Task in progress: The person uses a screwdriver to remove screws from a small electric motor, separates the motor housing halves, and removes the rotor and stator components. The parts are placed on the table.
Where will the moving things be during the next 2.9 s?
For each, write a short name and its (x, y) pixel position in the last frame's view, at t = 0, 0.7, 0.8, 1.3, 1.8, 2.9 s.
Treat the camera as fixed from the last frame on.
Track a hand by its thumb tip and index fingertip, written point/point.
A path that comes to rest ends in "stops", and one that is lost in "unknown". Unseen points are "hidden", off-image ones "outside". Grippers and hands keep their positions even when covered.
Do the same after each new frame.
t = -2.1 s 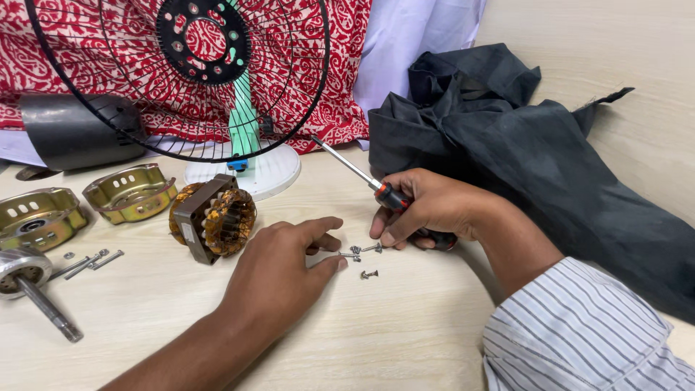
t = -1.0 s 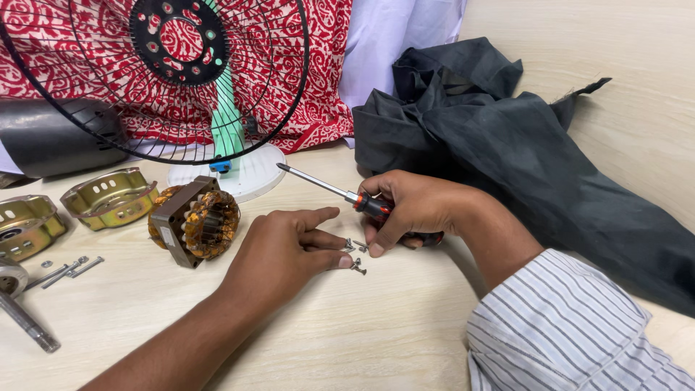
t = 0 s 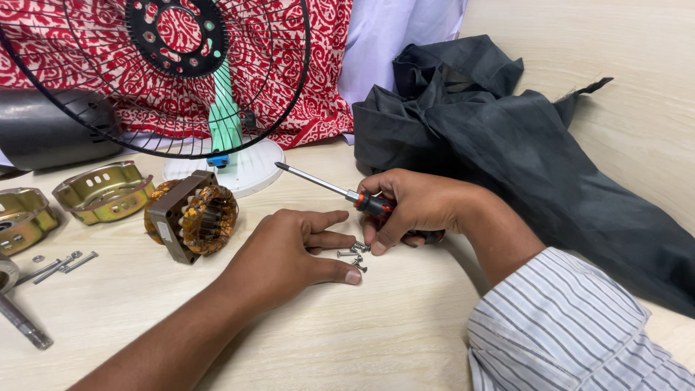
left hand: (359, 281)/(343, 214) (368, 267)/(344, 209) (365, 267)/(348, 211) (355, 264)/(337, 213) (358, 261)/(343, 214) (368, 269)/(356, 214)

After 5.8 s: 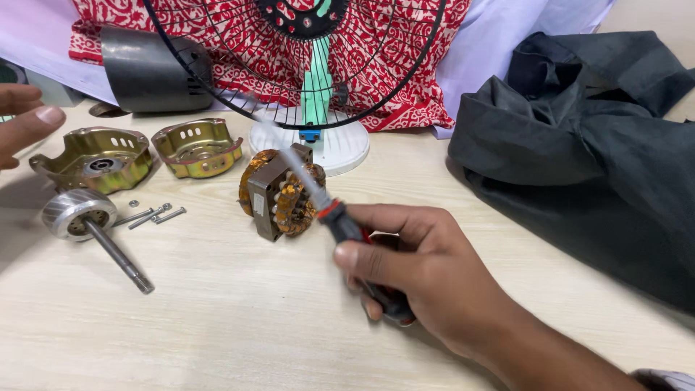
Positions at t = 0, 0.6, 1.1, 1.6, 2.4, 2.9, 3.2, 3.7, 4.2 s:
red and black screwdriver: (335, 217) (289, 267) (288, 267) (292, 262) stops
silver rotor with shaft: (80, 216) (62, 218) (41, 176) (26, 179) outside hidden (118, 54) (207, 139) (240, 170)
stator with copper windings: (281, 192) (281, 192) (281, 192) (281, 192) (271, 187) (294, 152) (326, 149) (303, 169) (291, 172)
right hand: (337, 255)/(323, 244) (306, 300)/(308, 260) (307, 295)/(307, 259) (247, 214)/(334, 115) (239, 232)/(303, 130) (302, 155)/(325, 97) (347, 177)/(354, 85) (295, 226)/(332, 86) (277, 233)/(319, 97)

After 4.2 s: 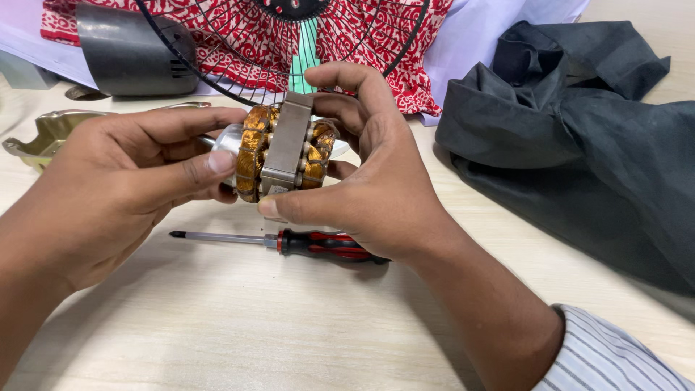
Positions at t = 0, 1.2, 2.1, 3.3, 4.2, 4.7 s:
silver rotor with shaft: (235, 150) (182, 107) (216, 147) (246, 122) (240, 138) (210, 128)
stator with copper windings: (285, 152) (297, 193) stops
brass motor housing half with bearing: (52, 139) (52, 139) (70, 145) (187, 135) (202, 137) (178, 122)
left hand: (220, 156)/(245, 120) (176, 116)/(159, 76) (97, 185)/(29, 96) (219, 206)/(150, 11) (204, 155)/(219, 84) (177, 130)/(197, 80)
right hand: (271, 211)/(311, 80) (253, 129)/(267, 113) (221, 149)/(223, 155) (248, 153)/(257, 111) (235, 175)/(269, 113) (302, 131)/(304, 118)

